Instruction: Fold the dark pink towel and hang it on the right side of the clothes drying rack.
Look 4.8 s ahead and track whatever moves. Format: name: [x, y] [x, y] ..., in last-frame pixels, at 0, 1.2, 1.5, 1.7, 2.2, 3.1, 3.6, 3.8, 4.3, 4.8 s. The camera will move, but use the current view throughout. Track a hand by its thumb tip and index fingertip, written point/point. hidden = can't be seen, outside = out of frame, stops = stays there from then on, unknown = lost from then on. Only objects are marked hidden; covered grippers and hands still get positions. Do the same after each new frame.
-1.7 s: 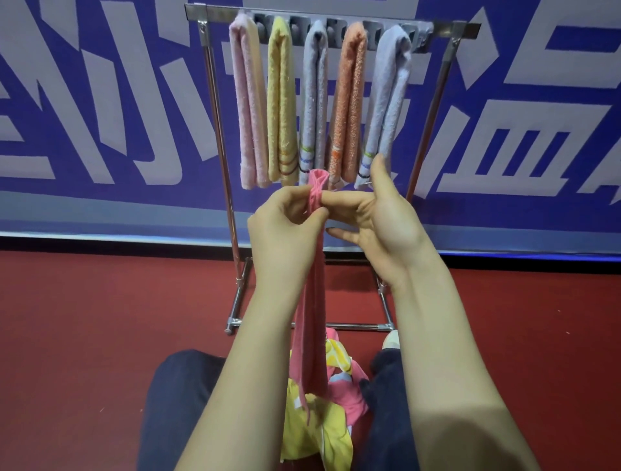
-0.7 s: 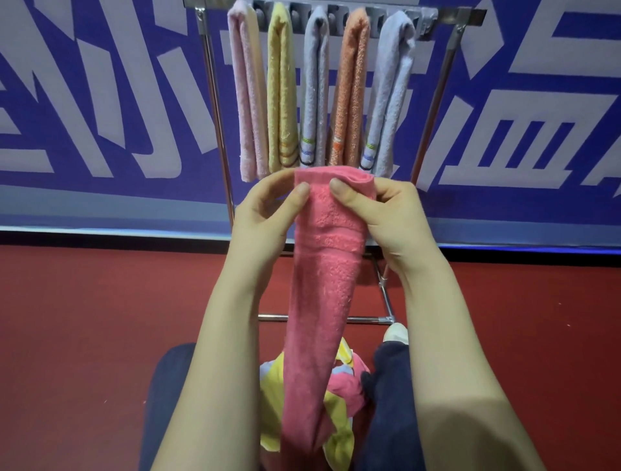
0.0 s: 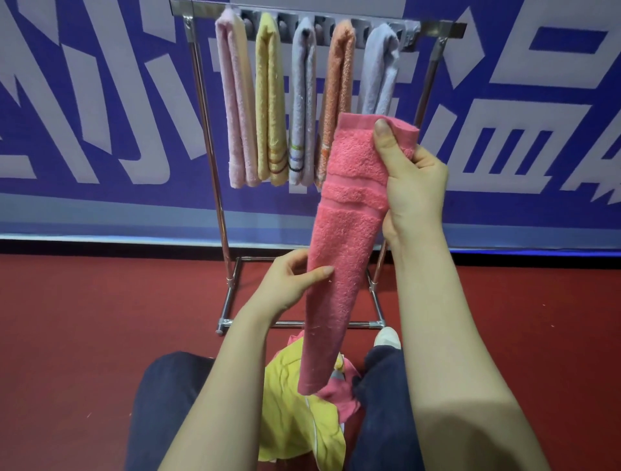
dark pink towel: [343, 248] [318, 292] [314, 291] [314, 301] [313, 290] [314, 307] [328, 278] [353, 229] [425, 96] [455, 85]
left hand: [330, 270]/[329, 260] [291, 242]/[301, 241] [271, 235]/[295, 253] [277, 231]/[309, 257] [296, 230]/[306, 238] [315, 246]/[314, 250] [328, 216]/[334, 237] [338, 188]/[350, 203] [393, 100]/[407, 105] [441, 52]/[446, 65]
right hand: [370, 132]/[369, 147] [332, 254]/[321, 269] [332, 242]/[317, 232] [333, 229]/[319, 224] [339, 239]/[333, 256] [314, 257]/[310, 272] [341, 208]/[330, 219] [362, 168]/[352, 177] [428, 100]/[424, 104] [467, 52]/[458, 48]

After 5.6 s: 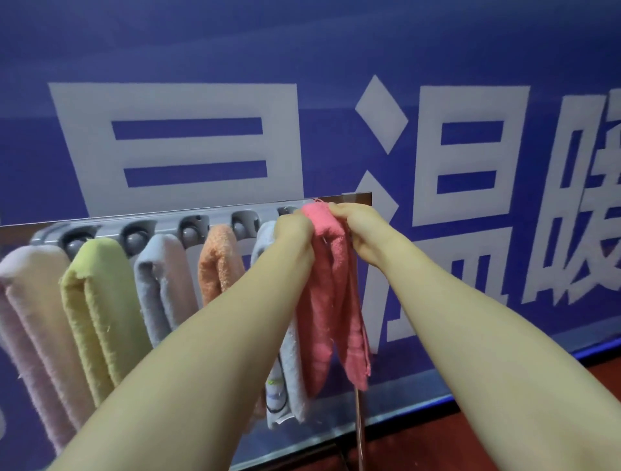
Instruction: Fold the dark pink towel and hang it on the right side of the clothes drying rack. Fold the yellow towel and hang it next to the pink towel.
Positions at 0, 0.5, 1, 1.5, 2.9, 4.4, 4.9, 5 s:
dark pink towel: [330, 291] [331, 292] [326, 307] [325, 289] [318, 420] stops
left hand: [303, 232]/[310, 241] [307, 230]/[298, 225] [309, 244]/[318, 249] [335, 301]/[324, 269] outside outside outside outside
right hand: [331, 208]/[320, 209] [317, 224]/[316, 228] [330, 237]/[329, 234] [331, 273]/[320, 273] outside outside outside outside

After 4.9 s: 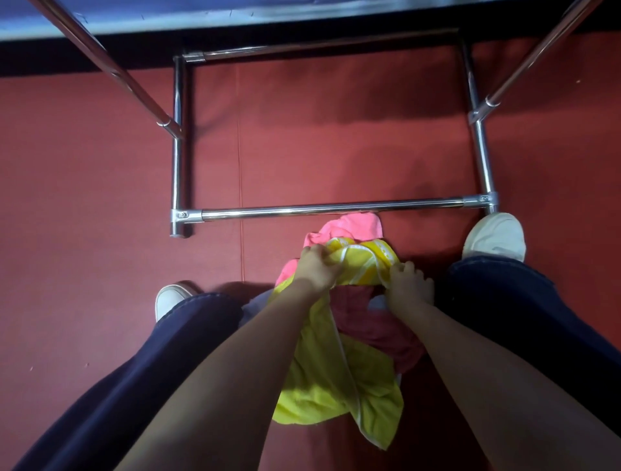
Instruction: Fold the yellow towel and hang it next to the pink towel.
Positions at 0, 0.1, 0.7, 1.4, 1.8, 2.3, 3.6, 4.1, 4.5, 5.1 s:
yellow lemon-patterned towel: [325, 359] [326, 361] [311, 386] hidden hidden hidden hidden hidden hidden hidden
left hand: [342, 266]/[326, 254] [347, 273]/[328, 260] [278, 283]/[281, 273] unknown
right hand: [389, 283]/[396, 266] [394, 280]/[395, 265] [403, 265]/[395, 267] unknown

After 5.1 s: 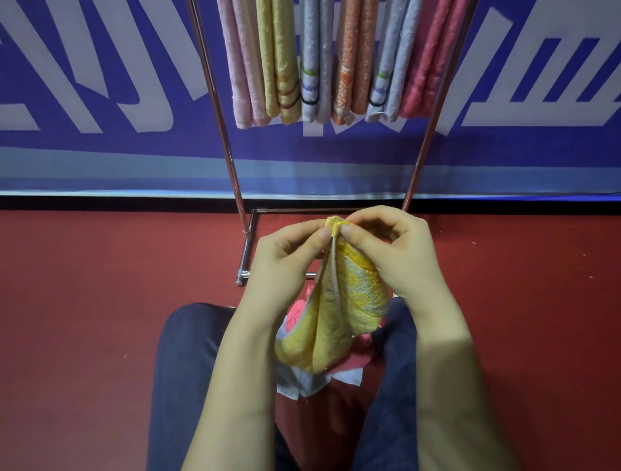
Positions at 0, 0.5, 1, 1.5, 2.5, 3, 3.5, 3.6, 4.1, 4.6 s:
yellow lemon-patterned towel: [335, 296] [330, 296] [321, 291] [308, 284] [325, 232] [318, 215] [322, 242] [329, 242] [329, 237] [330, 255]
left hand: [331, 230]/[341, 219] [330, 235]/[332, 224] [303, 226]/[305, 216] [274, 220]/[273, 211] [250, 110]/[250, 112] [256, 81]/[257, 86] [245, 89]/[250, 98] [236, 82]/[241, 90] [242, 91]/[249, 106] [241, 80]/[250, 100]
right hand: [341, 229]/[342, 224] [357, 214]/[347, 230] [379, 249]/[362, 233] [361, 249]/[370, 241] [394, 119]/[399, 109] [398, 89]/[402, 89] [408, 91]/[409, 96] [412, 86]/[410, 92] [409, 98]/[411, 110] [400, 96]/[399, 108]

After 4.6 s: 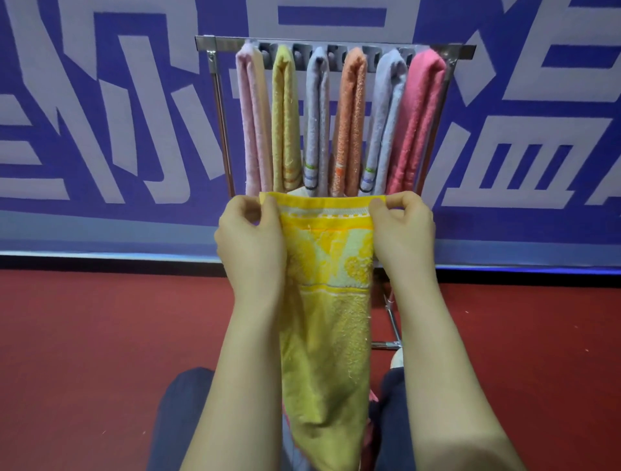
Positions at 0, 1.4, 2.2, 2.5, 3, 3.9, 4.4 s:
yellow lemon-patterned towel: [326, 320] [322, 324] [338, 309] [355, 299] [343, 288] [331, 317] [348, 325]
left hand: [264, 190]/[268, 202] [317, 223]/[330, 205] [343, 261]/[325, 225] [349, 297]/[351, 270] [339, 271]/[338, 266] [302, 246]/[304, 244] [330, 267]/[327, 273]
right hand: [377, 199]/[377, 208] [347, 207]/[333, 214] [344, 201]/[342, 196] [362, 188]/[361, 186] [426, 201]/[433, 206] [348, 271]/[350, 264] [370, 251]/[363, 238]

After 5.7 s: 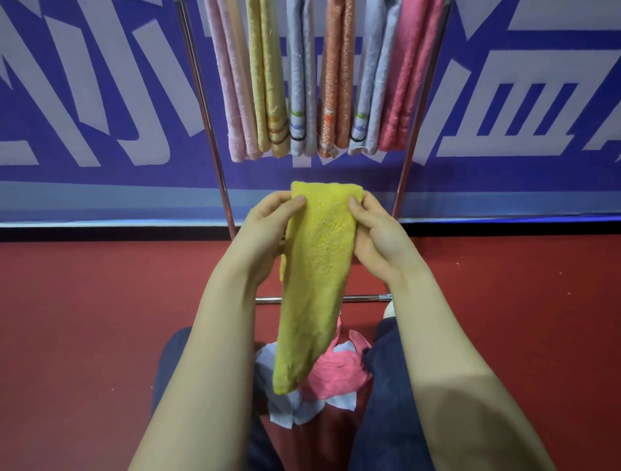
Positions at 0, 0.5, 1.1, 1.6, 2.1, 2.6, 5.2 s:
yellow lemon-patterned towel: [316, 272] [320, 266] [316, 280] [318, 260] [298, 283] [324, 272] [264, 60]
left hand: [307, 198]/[309, 204] [306, 202]/[324, 221] [305, 188]/[321, 230] [309, 203]/[303, 217] [320, 222]/[324, 232] [312, 206]/[311, 202] outside
right hand: [343, 201]/[334, 197] [335, 207]/[321, 208] [331, 218]/[311, 219] [343, 227]/[340, 201] [336, 248]/[309, 217] [320, 221]/[327, 225] outside

